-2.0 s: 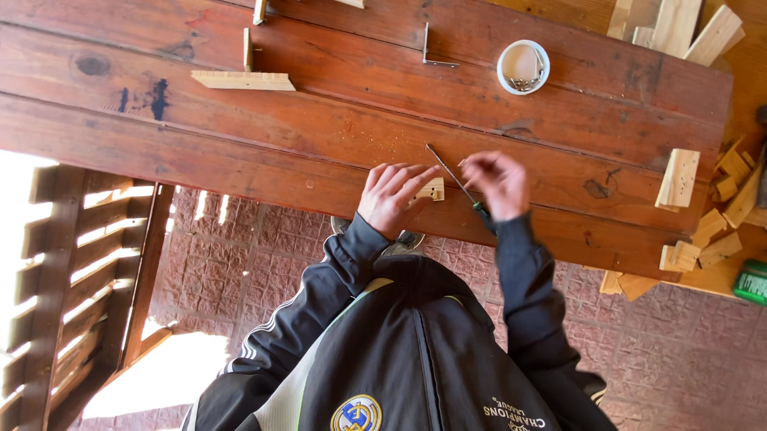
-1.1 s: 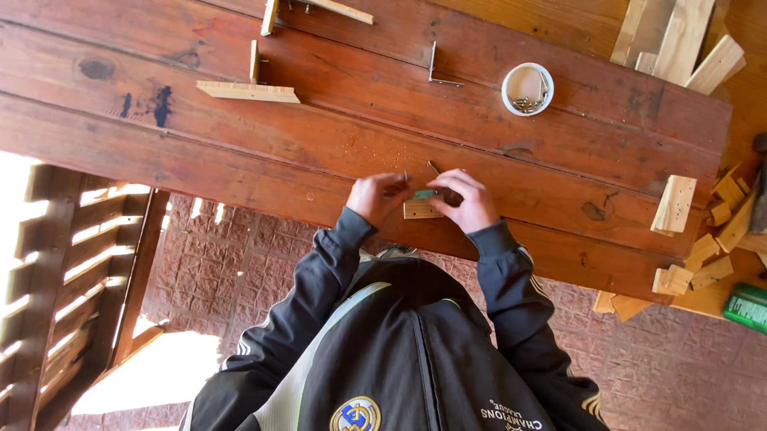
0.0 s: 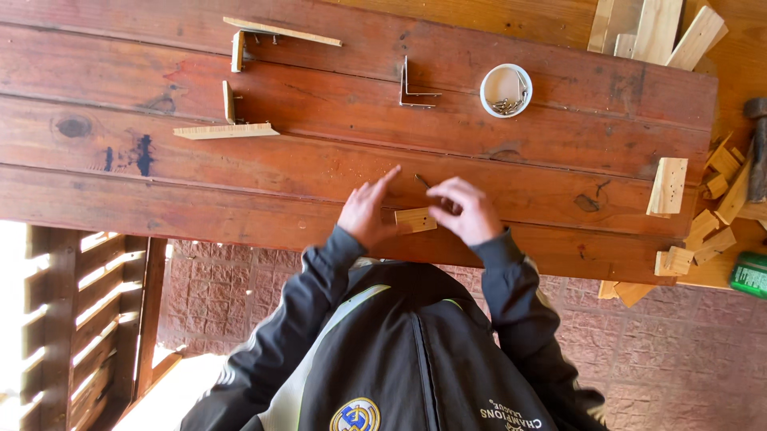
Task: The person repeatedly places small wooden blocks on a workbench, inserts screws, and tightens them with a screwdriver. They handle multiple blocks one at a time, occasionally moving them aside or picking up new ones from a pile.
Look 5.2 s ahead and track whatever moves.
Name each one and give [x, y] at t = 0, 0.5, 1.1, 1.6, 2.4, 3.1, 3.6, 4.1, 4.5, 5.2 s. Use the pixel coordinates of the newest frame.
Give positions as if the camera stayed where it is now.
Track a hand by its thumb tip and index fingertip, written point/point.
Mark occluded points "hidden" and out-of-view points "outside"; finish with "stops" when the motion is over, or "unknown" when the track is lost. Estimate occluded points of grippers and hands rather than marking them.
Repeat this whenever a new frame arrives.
screwdriver with black and green handle: [428, 186] [428, 186] [428, 186] [428, 186] [428, 186] [428, 186] [428, 186] [459, 217] [526, 244] [472, 257]
small wooden block with four holes: [416, 220] [467, 223] [668, 188] stops
long wooden plank piece: [226, 131] [226, 131] [226, 131] [226, 131] [219, 131] [361, 224] [402, 238] [413, 237] stops
short wooden block: [228, 102] [228, 102] [228, 102] [228, 102] [218, 101] [348, 198] [396, 238] stops
metal L-bracket: [235, 116] [235, 116] [235, 116] [235, 116] [306, 163] [365, 202] [403, 223] [407, 224] stops
left hand: [403, 232]/[400, 166] [441, 238]/[454, 196] [493, 246]/[494, 235] [426, 221]/[420, 215] [245, 237]/[236, 225] [370, 235]/[346, 161] [401, 255]/[403, 202] [390, 255]/[403, 198] [396, 253]/[402, 196] [398, 251]/[405, 198]
right hand: [431, 210]/[427, 194] [470, 240]/[477, 209] [651, 196]/[680, 193] [471, 176]/[475, 166] [252, 138]/[239, 120] [388, 207]/[379, 202] [423, 253]/[410, 219] [471, 241]/[489, 221] [543, 248]/[567, 236] [475, 265]/[489, 243]

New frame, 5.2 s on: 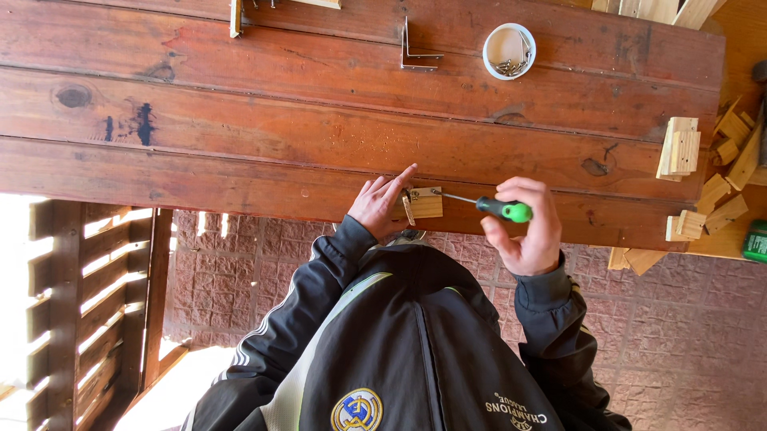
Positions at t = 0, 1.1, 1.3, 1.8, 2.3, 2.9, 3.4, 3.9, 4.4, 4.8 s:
screwdriver with black and green handle: [485, 205] [470, 195] [467, 178] [461, 179] [483, 167] [454, 168] [454, 168] [454, 168] [506, 185] [484, 194]
small metal screw: [434, 192] [434, 191] [434, 190] [433, 188] [435, 189] [434, 189] [508, 91] hidden hidden hidden
left hand: [405, 223]/[412, 166] [406, 224]/[412, 167] [406, 224]/[412, 165] [408, 224]/[413, 165] [408, 224]/[413, 167] [406, 223]/[411, 163] [407, 226]/[412, 168] [402, 225]/[411, 181] stops
right hand: [487, 217]/[501, 196] [468, 194]/[482, 168] [471, 183]/[474, 130] [464, 186]/[460, 152] [504, 169]/[521, 171] [432, 187]/[436, 184] [505, 95]/[505, 85] [481, 187]/[493, 156] [524, 187]/[540, 173] [499, 195]/[521, 177]

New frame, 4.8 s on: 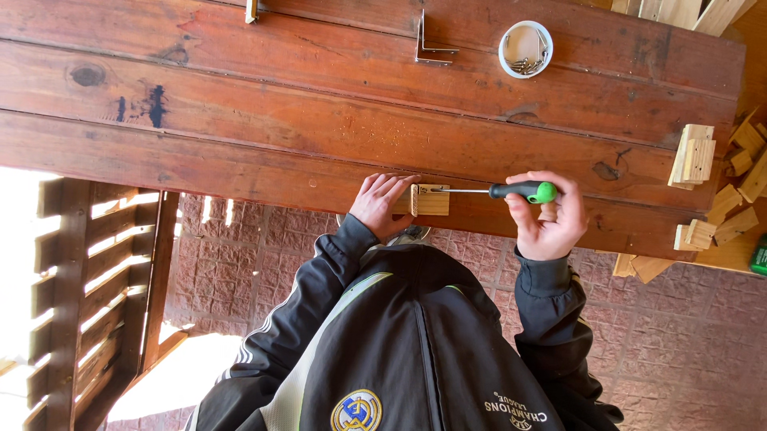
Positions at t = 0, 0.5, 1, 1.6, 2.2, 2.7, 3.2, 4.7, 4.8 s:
screwdriver with black and green handle: [494, 192] [485, 190] [460, 198] [471, 200] [472, 193] [479, 198] [493, 207] [516, 167] [516, 167]
small metal screw: [424, 192] [424, 190] [424, 192] [424, 191] [424, 192] [424, 192] [424, 191] [428, 190] [442, 171]
right hand: [509, 194]/[533, 176] [494, 190]/[523, 174] [458, 204]/[477, 177] [488, 210]/[484, 184] [490, 205]/[492, 167] [488, 206]/[508, 165] [501, 205]/[507, 187] [432, 189]/[428, 184] [450, 172]/[444, 168]

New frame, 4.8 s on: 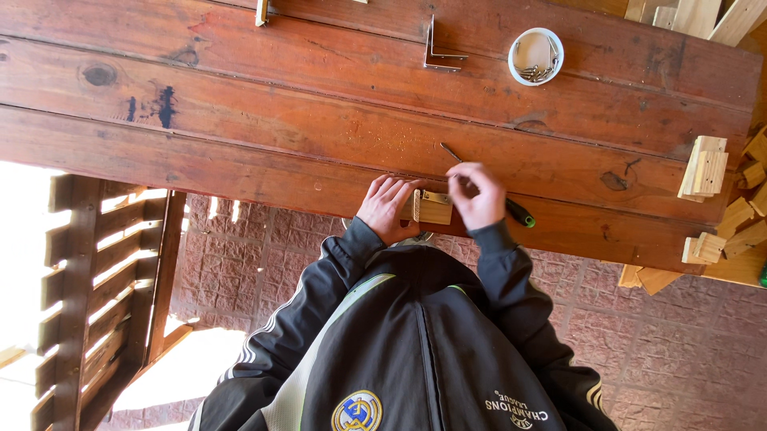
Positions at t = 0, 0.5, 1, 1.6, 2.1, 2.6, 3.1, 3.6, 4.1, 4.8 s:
long wooden plank piece: [430, 212] [431, 211] [427, 210] [427, 209] [443, 215] [480, 210] [476, 204] [488, 199] [643, 182] [718, 169]
short wooden block: [417, 205] [415, 206] [412, 203] [401, 198] [403, 193] [431, 184] [416, 188] stops
metal L-bracket: [429, 196] [429, 197] [427, 195] [423, 196] [424, 204] [443, 186] [430, 195] stops
small metal screw: [448, 174] [533, 71] hidden hidden hidden hidden hidden hidden hidden hidden
left hand: [411, 225]/[422, 184] [413, 226]/[421, 184] [412, 222]/[421, 181] [408, 220]/[410, 187] [411, 200]/[415, 175] [432, 190]/[441, 171] [414, 200]/[421, 176] [451, 198]/[468, 174] [619, 177]/[635, 166] [684, 157]/[693, 145]
right hand: [454, 178]/[449, 174] [538, 80]/[547, 57] [446, 202]/[442, 176] [433, 228]/[438, 190] [446, 236]/[459, 202] [482, 236]/[504, 207] [479, 229]/[500, 200] [486, 224]/[510, 196] [618, 207]/[660, 198] [688, 189]/[736, 191]

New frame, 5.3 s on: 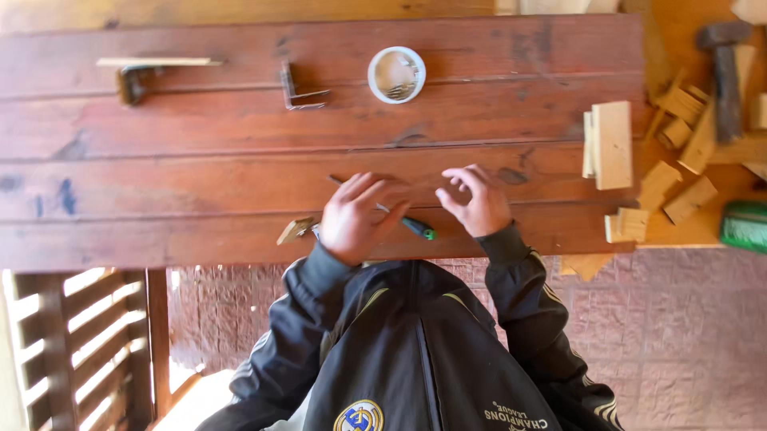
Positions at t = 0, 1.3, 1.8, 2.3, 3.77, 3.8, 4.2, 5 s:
screwdriver with black and green handle: [393, 214] [393, 214] [393, 214] [332, 171] [265, 276] stops
short wooden block: [294, 230] [324, 219] [336, 214] [321, 224] stops
metal L-bracket: [314, 229] [327, 242] [336, 232] [323, 232] stops
small metal screw: hidden hidden hidden [341, 227] [312, 245] [313, 245] [318, 241] [326, 237]
left hand: [410, 204]/[410, 188] [353, 223]/[352, 204] [351, 231]/[353, 191] [339, 257]/[324, 218] [345, 231]/[342, 228] stops
right hand: [440, 192]/[444, 176] [350, 218]/[341, 202] [356, 222]/[356, 214] [391, 175]/[389, 157] [357, 227]/[370, 203] stops

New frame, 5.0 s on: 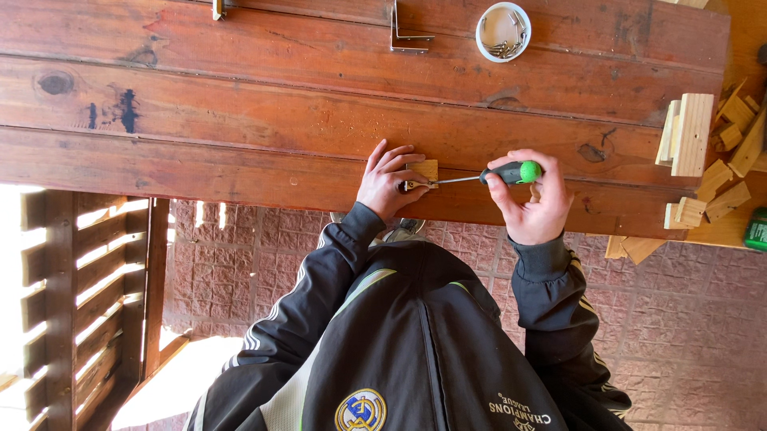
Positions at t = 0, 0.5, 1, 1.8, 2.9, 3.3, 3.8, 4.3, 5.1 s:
screwdriver with black and green handle: [487, 177] [462, 183] [465, 185] [475, 182] [477, 181] [473, 180] [493, 179] [476, 166] [462, 163]
right hand: [492, 172]/[513, 154] [488, 185]/[479, 157] [463, 193]/[473, 166] [478, 171]/[490, 140] [497, 194]/[499, 148] [481, 182]/[478, 146] [512, 189]/[513, 156] [495, 187]/[499, 168] [434, 183]/[433, 177]

